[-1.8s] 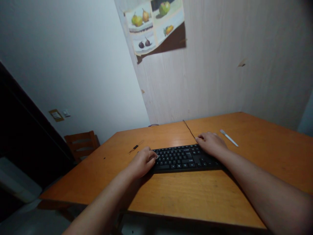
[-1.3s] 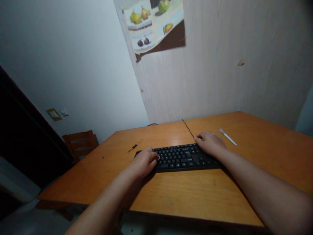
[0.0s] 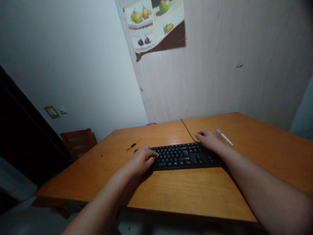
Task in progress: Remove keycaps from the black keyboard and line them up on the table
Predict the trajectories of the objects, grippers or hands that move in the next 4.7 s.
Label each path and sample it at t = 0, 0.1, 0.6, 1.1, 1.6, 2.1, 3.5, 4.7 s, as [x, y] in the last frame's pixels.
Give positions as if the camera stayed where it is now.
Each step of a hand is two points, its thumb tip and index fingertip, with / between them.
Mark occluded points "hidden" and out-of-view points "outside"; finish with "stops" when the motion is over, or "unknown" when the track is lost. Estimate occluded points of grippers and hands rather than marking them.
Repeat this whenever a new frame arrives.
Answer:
white cleaning wipe: [157, 155] [160, 154] [161, 157] [161, 156] [164, 154] hidden hidden hidden
left hand: [153, 159]/[158, 159] [155, 159]/[160, 158] [156, 161]/[161, 162] [158, 160]/[161, 160] [161, 158]/[164, 156] [162, 160]/[166, 159] [165, 159]/[170, 159] [170, 160]/[174, 159]
right hand: [196, 135]/[197, 138] [198, 134]/[199, 137] [201, 138]/[203, 142] stops

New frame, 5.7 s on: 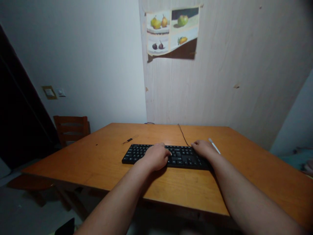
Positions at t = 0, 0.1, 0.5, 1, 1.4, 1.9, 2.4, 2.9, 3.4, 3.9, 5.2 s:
white cleaning wipe: [171, 154] [171, 154] [171, 154] [174, 153] [175, 154] [175, 155] [179, 155] [177, 159] [176, 159] [177, 158] [174, 156]
left hand: [166, 156]/[169, 157] [167, 157]/[170, 157] [168, 157]/[171, 158] [171, 156]/[173, 156] [172, 156]/[174, 158] [172, 157]/[174, 158] [176, 157]/[178, 158] [173, 161]/[177, 162] [173, 160]/[177, 161] [173, 160]/[177, 161] [169, 157]/[173, 158]

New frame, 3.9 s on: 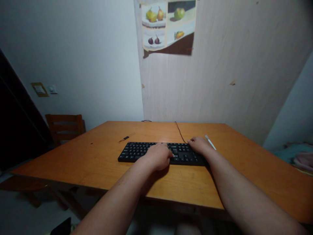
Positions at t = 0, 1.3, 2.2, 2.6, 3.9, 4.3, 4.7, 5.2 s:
white cleaning wipe: [173, 155] [171, 153] [166, 156] [165, 156] [165, 157] [165, 157] stops
left hand: [169, 158]/[174, 158] [165, 154]/[170, 155] [162, 157]/[166, 157] [161, 157]/[166, 157] [162, 158]/[165, 157] [161, 156]/[164, 157] [160, 158]/[162, 159] [159, 158]/[162, 159]

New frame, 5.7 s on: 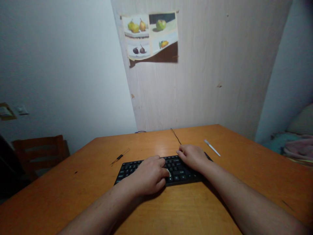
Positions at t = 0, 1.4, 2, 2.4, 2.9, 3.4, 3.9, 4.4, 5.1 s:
white cleaning wipe: [169, 173] [168, 167] [171, 161] [171, 161] [171, 161] [171, 162] [167, 160] [169, 163] [169, 162]
left hand: [164, 180]/[166, 180] [168, 177]/[166, 175] [169, 170]/[171, 165] [170, 169]/[170, 167] [170, 169]/[170, 167] [167, 171]/[170, 166] [164, 165]/[168, 162] [165, 167]/[167, 167] [165, 167]/[168, 167]
right hand: [179, 151]/[181, 154] [175, 155]/[177, 153] [178, 152]/[180, 149] [178, 152]/[179, 149] [179, 154]/[180, 147] [178, 158]/[180, 146] [177, 157]/[180, 146] stops

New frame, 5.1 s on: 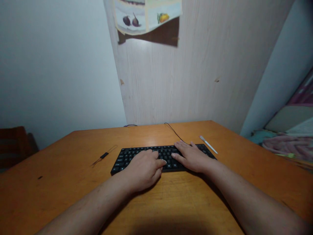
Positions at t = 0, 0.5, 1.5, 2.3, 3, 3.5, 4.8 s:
white cleaning wipe: [165, 162] [163, 160] [160, 161] [156, 158] [154, 164] hidden [144, 163]
left hand: [161, 168]/[163, 167] [159, 166]/[161, 164] [156, 168]/[157, 168] [155, 169]/[156, 164] [151, 170]/[152, 169] unknown

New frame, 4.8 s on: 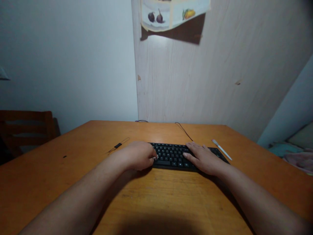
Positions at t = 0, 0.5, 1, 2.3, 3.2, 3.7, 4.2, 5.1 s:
white cleaning wipe: [156, 157] [152, 157] [150, 155] [140, 156] [123, 164] [119, 169] [128, 169] [160, 162]
left hand: [152, 159]/[152, 162] [147, 160]/[151, 162] [145, 158]/[149, 158] [138, 160]/[139, 163] [129, 159]/[130, 161] [132, 163]/[129, 163] [136, 163]/[136, 164] [158, 164]/[159, 166]

